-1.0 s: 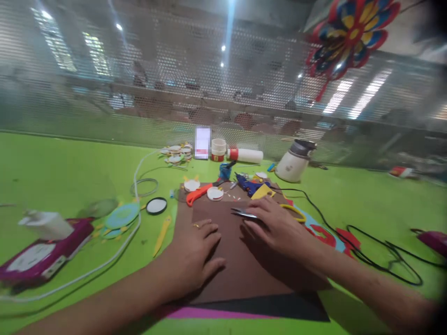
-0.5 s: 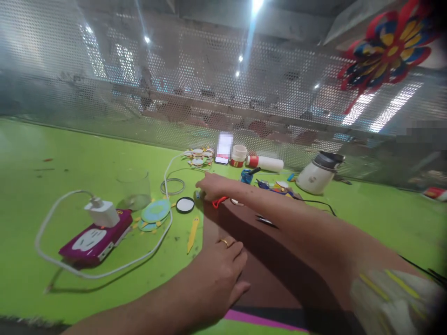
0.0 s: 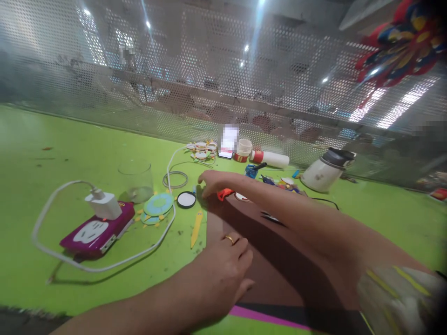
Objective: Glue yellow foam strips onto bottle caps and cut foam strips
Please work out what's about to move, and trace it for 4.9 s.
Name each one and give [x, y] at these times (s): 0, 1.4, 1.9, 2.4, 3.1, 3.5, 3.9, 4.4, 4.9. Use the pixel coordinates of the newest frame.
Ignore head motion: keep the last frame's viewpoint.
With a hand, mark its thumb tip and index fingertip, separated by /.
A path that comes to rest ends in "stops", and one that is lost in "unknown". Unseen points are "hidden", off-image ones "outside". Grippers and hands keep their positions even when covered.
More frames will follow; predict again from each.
clear plastic protractor: [201, 193] [231, 249] [229, 253] [227, 254] [228, 256] [232, 259] [230, 259] [225, 255] [227, 257]
left hand: [256, 285]/[252, 258] [232, 270]/[230, 239] [234, 268]/[231, 240] [234, 273]/[230, 240] [234, 274]/[231, 242] [237, 277]/[236, 245] [234, 277]/[234, 245] [223, 272]/[234, 245] [223, 272]/[237, 246]
right hand: [199, 194]/[199, 188] [257, 268]/[247, 250] [253, 293]/[237, 268] [257, 290]/[243, 269] [256, 290]/[243, 269] [260, 287]/[249, 264] [310, 238]/[301, 236] [316, 212]/[314, 207] [279, 190]/[278, 182]

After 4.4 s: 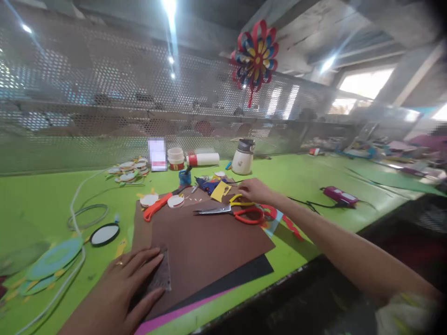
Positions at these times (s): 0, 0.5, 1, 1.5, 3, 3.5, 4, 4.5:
clear plastic protractor: [161, 272] [162, 272] [162, 275] [161, 275] [162, 279] [162, 278] [161, 285] [161, 287]
white pen: [194, 189] [194, 189] hidden hidden [168, 246] [187, 227] [211, 240] [212, 244]
left hand: [157, 291]/[166, 256] [157, 291]/[166, 257] [155, 292]/[165, 258] [155, 293]/[166, 256] [161, 291]/[165, 262] [161, 293]/[165, 260] [161, 302]/[166, 266] [161, 304]/[166, 268]
right hand: [237, 194]/[236, 190] [208, 187]/[207, 179] [190, 195]/[189, 189] [191, 185]/[191, 187] [177, 243]/[166, 248] [180, 225]/[182, 238] [205, 233]/[209, 238] [207, 235]/[211, 239]

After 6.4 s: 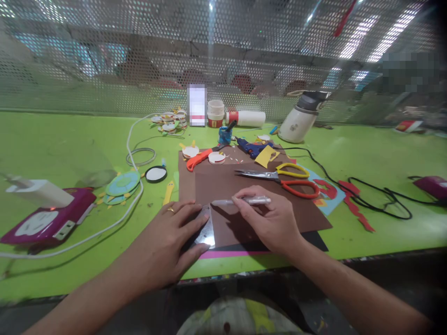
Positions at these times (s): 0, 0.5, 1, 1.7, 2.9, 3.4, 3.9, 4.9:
white pen: [241, 202] [241, 203] [241, 204] [241, 207] [240, 207] [241, 214] [252, 243] [281, 219]
right hand: [238, 199]/[235, 202] [237, 201]/[235, 205] [236, 202]/[234, 206] [236, 205]/[233, 210] [235, 206]/[233, 212] [237, 213]/[235, 220] [245, 240]/[242, 249] [270, 223]/[261, 212]

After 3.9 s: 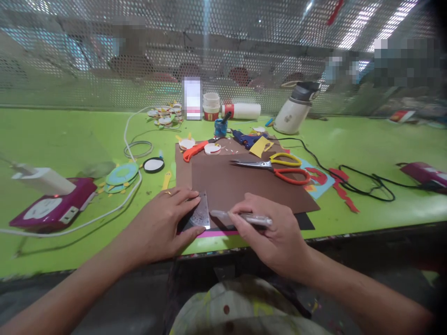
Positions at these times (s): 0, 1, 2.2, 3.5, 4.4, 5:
clear plastic protractor: [200, 213] [199, 211] [197, 180] stops
white pen: [241, 218] [268, 197] [251, 198] [250, 197] [222, 159] [220, 160]
left hand: [203, 228]/[201, 201] [204, 229]/[200, 199] [201, 190]/[203, 169] [202, 190]/[202, 180] stops
right hand: [234, 215]/[233, 224] [258, 200]/[250, 192] [252, 209]/[238, 200] [250, 206]/[235, 196] [218, 157]/[216, 160] [217, 158]/[214, 161]

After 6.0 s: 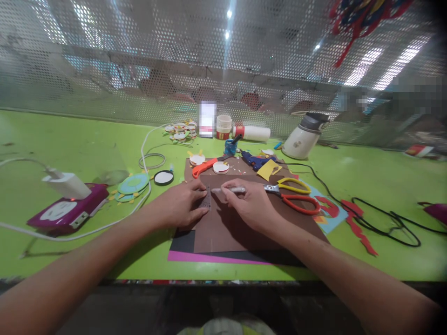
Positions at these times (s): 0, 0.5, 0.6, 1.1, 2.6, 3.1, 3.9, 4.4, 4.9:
clear plastic protractor: [205, 199] [205, 199] [205, 200] [204, 198] [209, 184] [207, 180] [203, 184] stops
white pen: [228, 190] [236, 212] [238, 216] [252, 203] [253, 217] [253, 216] [252, 216] [252, 216] [249, 199]
left hand: [208, 209]/[208, 201] [207, 209]/[208, 202] [208, 209]/[208, 201] [207, 209]/[208, 199] [217, 191]/[212, 186] [209, 187]/[216, 186] [206, 193]/[208, 174] [206, 193]/[208, 175] [206, 193]/[205, 183]
right hand: [224, 190]/[220, 194] [231, 212]/[227, 220] [234, 215]/[230, 224] [248, 204]/[239, 202] [250, 221]/[239, 215] [251, 222]/[240, 215] [250, 222]/[240, 216] [251, 222]/[239, 219] [246, 202]/[236, 198]

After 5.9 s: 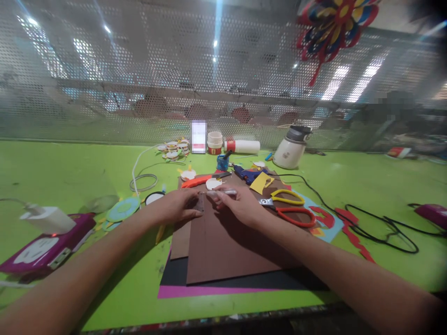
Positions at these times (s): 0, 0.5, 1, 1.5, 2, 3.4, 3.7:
clear plastic protractor: [199, 203] [198, 203] [199, 203] [199, 202] [198, 202] [174, 188] [174, 189]
white pen: [221, 193] [217, 192] [217, 193] [223, 202] [241, 204] [242, 212] [249, 182]
left hand: [201, 213]/[199, 205] [201, 214]/[204, 197] [201, 214]/[203, 202] [201, 214]/[201, 205] [201, 212]/[202, 189] [173, 187]/[167, 192] [189, 215]/[181, 214]
right hand: [216, 193]/[212, 196] [212, 193]/[208, 197] [211, 194]/[208, 199] [220, 200]/[217, 210] [236, 200]/[234, 202] [235, 214]/[225, 209] [246, 190]/[239, 187]

